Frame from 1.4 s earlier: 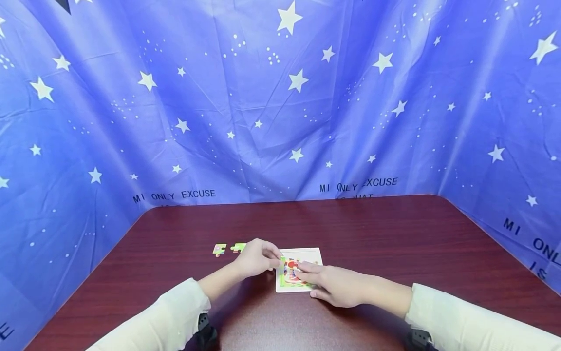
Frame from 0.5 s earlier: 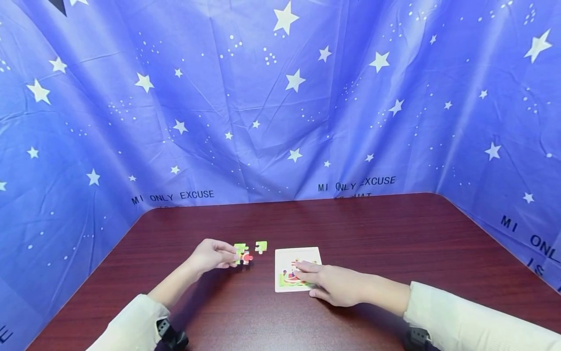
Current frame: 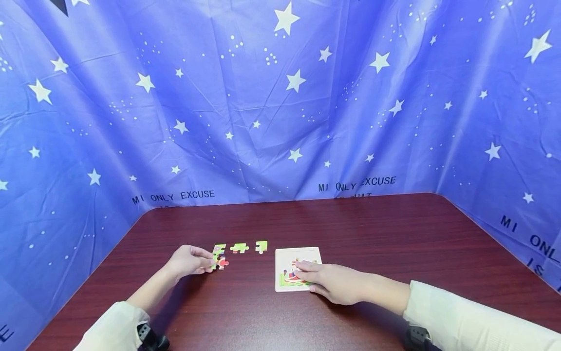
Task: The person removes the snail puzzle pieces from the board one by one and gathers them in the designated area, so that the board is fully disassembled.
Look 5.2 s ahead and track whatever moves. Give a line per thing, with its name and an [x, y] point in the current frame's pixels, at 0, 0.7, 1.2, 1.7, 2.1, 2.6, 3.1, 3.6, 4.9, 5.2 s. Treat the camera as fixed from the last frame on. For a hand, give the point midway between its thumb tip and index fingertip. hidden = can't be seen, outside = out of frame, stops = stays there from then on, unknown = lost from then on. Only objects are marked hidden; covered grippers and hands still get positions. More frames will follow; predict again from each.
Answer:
multicolored puzzle center piece: [296, 267] [296, 267] [296, 267] [296, 267] [296, 267] [296, 267] [297, 268] [296, 267] [291, 264] [279, 264]
left hand: [217, 264] [214, 266] [213, 268] [230, 256] [278, 262] [296, 268] [296, 267] [298, 267] [291, 257] [280, 258]
right hand: [306, 283] [307, 283] [307, 284] [307, 284] [306, 283] [306, 282] [316, 283] stops

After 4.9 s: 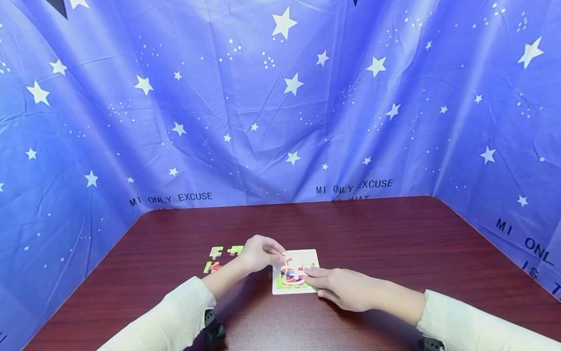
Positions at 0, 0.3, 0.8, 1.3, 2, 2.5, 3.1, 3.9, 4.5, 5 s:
multicolored puzzle center piece: [288, 266] [276, 267] [257, 274] [253, 276] [254, 276] [252, 274] [239, 271] [235, 269] stops
left hand: [288, 259] [278, 260] [259, 268] [254, 273] [254, 277] [254, 273] [244, 268] [237, 267] [242, 258] [286, 268]

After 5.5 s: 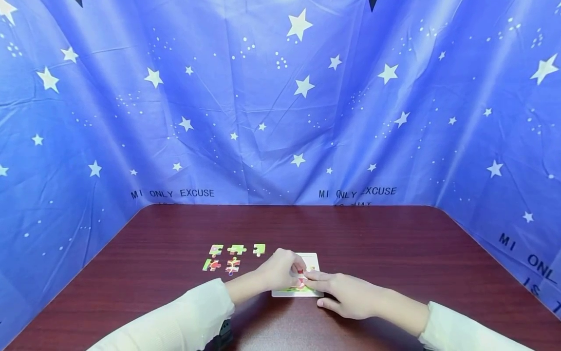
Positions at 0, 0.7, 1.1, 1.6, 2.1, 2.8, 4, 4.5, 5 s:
green and pink puzzle edge piece: [309, 271] [307, 271] [308, 270] [308, 270] [309, 270] [278, 258] [257, 266] stops
left hand: [307, 280] [306, 277] [307, 274] [308, 272] [309, 269] [278, 256] [260, 268] [260, 268] [265, 268]

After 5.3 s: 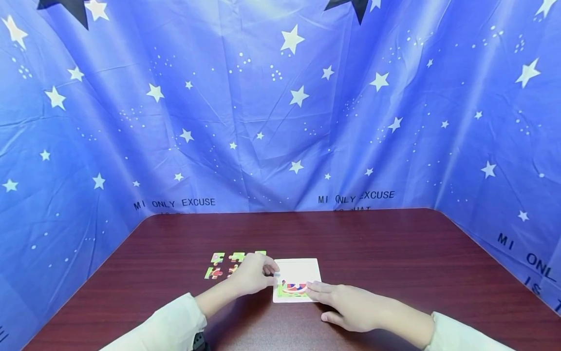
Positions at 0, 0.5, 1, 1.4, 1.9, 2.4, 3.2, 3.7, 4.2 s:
green puzzle corner piece with dark marking: [284, 291] [284, 292] [284, 291] [284, 291] [282, 289] [281, 288] [282, 288] [261, 281] [230, 286]
left hand: [282, 280] [288, 291] [287, 291] [287, 290] [286, 289] [285, 288] [287, 284] [266, 277] [235, 282]
right hand: [317, 307] [316, 306] [317, 301] [309, 304] [303, 304] unknown

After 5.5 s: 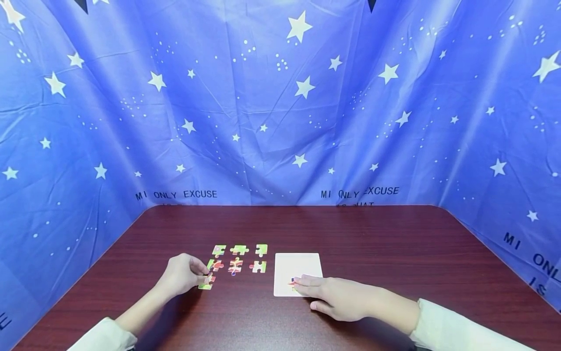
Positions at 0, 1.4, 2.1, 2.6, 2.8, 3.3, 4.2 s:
left hand: [210, 281] [292, 291] [292, 292] [293, 287] [298, 284] [300, 287] [302, 288]
right hand: [305, 298] [306, 300] [310, 301] [322, 303] stops

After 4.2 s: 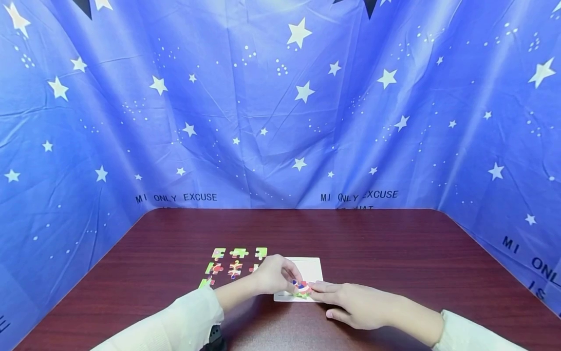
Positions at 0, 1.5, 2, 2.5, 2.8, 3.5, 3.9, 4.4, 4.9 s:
puzzle piece with striped snail shell: [301, 289] [257, 279] [234, 287] stops
left hand: [301, 291] [257, 276] [235, 285] [232, 290] [231, 290] [253, 273] [289, 283] [310, 293] [310, 293]

